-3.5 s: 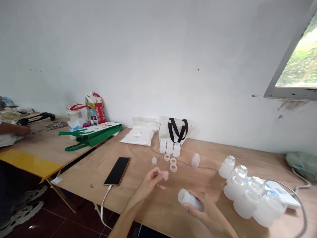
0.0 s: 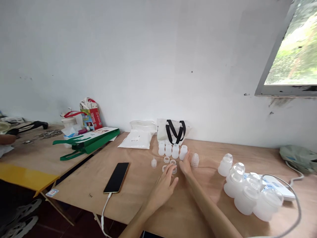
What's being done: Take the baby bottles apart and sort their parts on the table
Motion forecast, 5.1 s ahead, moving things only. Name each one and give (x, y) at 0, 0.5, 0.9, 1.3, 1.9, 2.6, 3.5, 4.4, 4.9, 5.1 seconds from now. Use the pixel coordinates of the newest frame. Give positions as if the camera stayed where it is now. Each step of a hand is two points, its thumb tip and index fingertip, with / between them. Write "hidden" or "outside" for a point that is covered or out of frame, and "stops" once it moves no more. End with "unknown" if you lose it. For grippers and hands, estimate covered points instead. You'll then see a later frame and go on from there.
translucent baby bottle body: (225, 166) (225, 166) (227, 166) (205, 156) (191, 202) (185, 199) (220, 193) (216, 192) (208, 203) (201, 210)
clear silicone nipple: hidden hidden hidden hidden hidden hidden (209, 174) (205, 170) (195, 183) (186, 192)
white screw ring: hidden hidden hidden hidden (182, 194) (179, 190) (211, 179) (207, 177) (196, 188) (189, 195)
clear dome bottle cap: (228, 159) (228, 159) (229, 159) (197, 150) (178, 191) (174, 187) (204, 163) (199, 158) stops
left hand: (177, 178)/(178, 167) (217, 169)/(227, 152) (226, 167)/(232, 155) (202, 154)/(197, 146) (189, 202)/(186, 187) (180, 188)/(181, 191) (205, 152)/(203, 160) unknown
right hand: (179, 158)/(184, 148) (187, 193)/(182, 184) (192, 206)/(184, 202) (199, 190)/(193, 188) (185, 206)/(184, 197) (180, 201)/(179, 193) (209, 188)/(209, 186) (207, 182)/(206, 185) (197, 191)/(193, 192) (189, 201)/(187, 202)

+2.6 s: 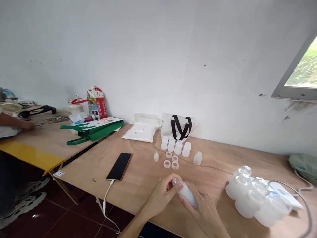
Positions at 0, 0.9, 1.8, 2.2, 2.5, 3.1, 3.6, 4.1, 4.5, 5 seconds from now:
translucent baby bottle body: (188, 195) (225, 194) (219, 192) (211, 202) (202, 207) (188, 198) (193, 203) (196, 199) stops
clear silicone nipple: hidden (213, 174) (208, 169) (196, 181) (187, 188) (179, 188) (163, 166) (156, 148) (156, 154) (156, 153)
white screw ring: (180, 186) (216, 179) (211, 176) (199, 185) (191, 192) (182, 192) (184, 192) (188, 189) stops
clear dome bottle cap: (176, 182) (212, 162) (204, 157) (202, 155) stops
left hand: (183, 184)/(183, 187) (213, 151)/(210, 159) unknown
right hand: (181, 196)/(179, 188) (214, 188)/(212, 186) (211, 182)/(209, 184) (200, 189)/(195, 190) (191, 197)/(188, 198) (184, 200)/(183, 190) (184, 199)/(182, 196) (188, 194)/(187, 193) stops

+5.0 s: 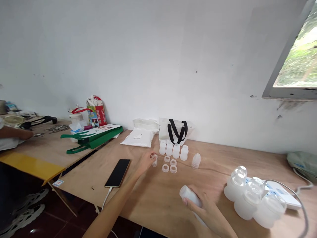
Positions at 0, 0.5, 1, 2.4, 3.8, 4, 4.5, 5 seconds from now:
translucent baby bottle body: (192, 200) (191, 200) (191, 203) (192, 183) (195, 150) (200, 143) (191, 141) (168, 152)
left hand: (156, 157)/(157, 155) (155, 159)/(156, 156) (185, 197)/(189, 187) (192, 203)/(186, 186) (177, 174)/(174, 170) (176, 174)/(174, 171) (176, 174)/(175, 170) (178, 176)/(177, 173)
right hand: (184, 197)/(184, 197) (184, 197)/(183, 197) (181, 199)/(186, 194) (195, 189)/(190, 176) (194, 152)/(204, 142) (198, 143)/(205, 136) (189, 141)/(195, 136) (167, 154)/(169, 147)

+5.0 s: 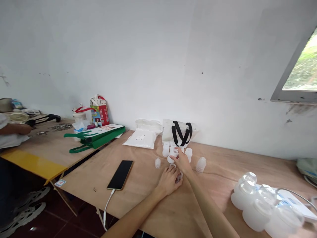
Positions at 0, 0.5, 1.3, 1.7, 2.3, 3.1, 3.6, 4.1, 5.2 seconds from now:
translucent baby bottle body: (240, 200) (240, 200) (240, 200) (240, 200) (239, 193) (206, 202) (194, 214) (190, 208) (189, 210)
white screw ring: hidden hidden hidden hidden hidden (193, 192) (185, 206) (183, 199) (178, 199)
clear dome bottle cap: (247, 189) (247, 189) (247, 189) (247, 189) (218, 188) (186, 186) (180, 202) (178, 195) (171, 193)
left hand: (181, 179)/(180, 177) (183, 182)/(182, 174) (182, 174)/(179, 174) (185, 177)/(190, 170) (249, 205)/(257, 189) (200, 195)/(192, 184) (189, 201)/(186, 206) (186, 198)/(181, 199) (179, 191)/(176, 198)
right hand: (171, 156)/(172, 149) (172, 156)/(174, 148) (177, 156)/(177, 156) (193, 169)/(189, 167) (231, 191)/(226, 186) (198, 200)/(192, 186) (184, 214)/(184, 206) unknown

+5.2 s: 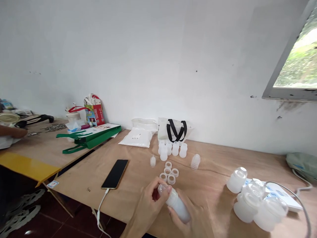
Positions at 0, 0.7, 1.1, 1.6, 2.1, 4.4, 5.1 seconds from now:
translucent baby bottle body: (178, 206) (200, 197) (216, 199) (219, 198) (208, 195) (195, 196) (194, 187)
clear silicone nipple: hidden (191, 178) (209, 174) (211, 173) (198, 175) (154, 156) (154, 156)
white screw ring: (170, 196) (194, 186) (211, 182) (214, 180) (201, 181) (186, 189) (188, 179)
clear dome bottle cap: (163, 190) (182, 151) (196, 155) (197, 158) (198, 166) stops
left hand: (171, 187)/(168, 195) (188, 153)/(186, 150) (202, 160)/(199, 155) (204, 166)/(199, 158) (184, 165)/(187, 159) (186, 188)/(188, 181) (194, 172)/(186, 182)
right hand: (170, 207)/(170, 193) (192, 195)/(192, 187) (208, 191)/(207, 194) (209, 189)/(208, 188) (198, 188)/(196, 183) (187, 194)/(189, 192) (195, 187)/(192, 180)

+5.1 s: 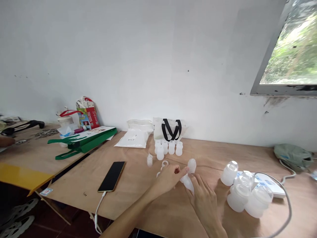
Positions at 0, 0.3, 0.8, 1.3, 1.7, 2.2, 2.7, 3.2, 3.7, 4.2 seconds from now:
translucent baby bottle body: (188, 183) (188, 183) (190, 179) (188, 178) (179, 158) (187, 155) (188, 153) stops
white screw ring: (183, 176) (182, 174) (171, 172) (171, 179) (171, 185) stops
left hand: (188, 169)/(181, 179) (191, 181)/(184, 177) (177, 176)/(172, 175) (189, 180)/(191, 171) (182, 160)/(179, 153) (190, 155)/(189, 151) (184, 151)/(187, 143) (188, 158)/(192, 156) (173, 161)/(176, 160) (149, 157)/(146, 153)
right hand: (190, 184)/(187, 177) (192, 183)/(186, 177) (191, 182)/(189, 172) (186, 180)/(186, 175) (185, 182)/(187, 168) (184, 182)/(181, 181) (182, 184)/(179, 185) (180, 186)/(177, 189) (184, 184)/(180, 187) (187, 183)/(184, 182)

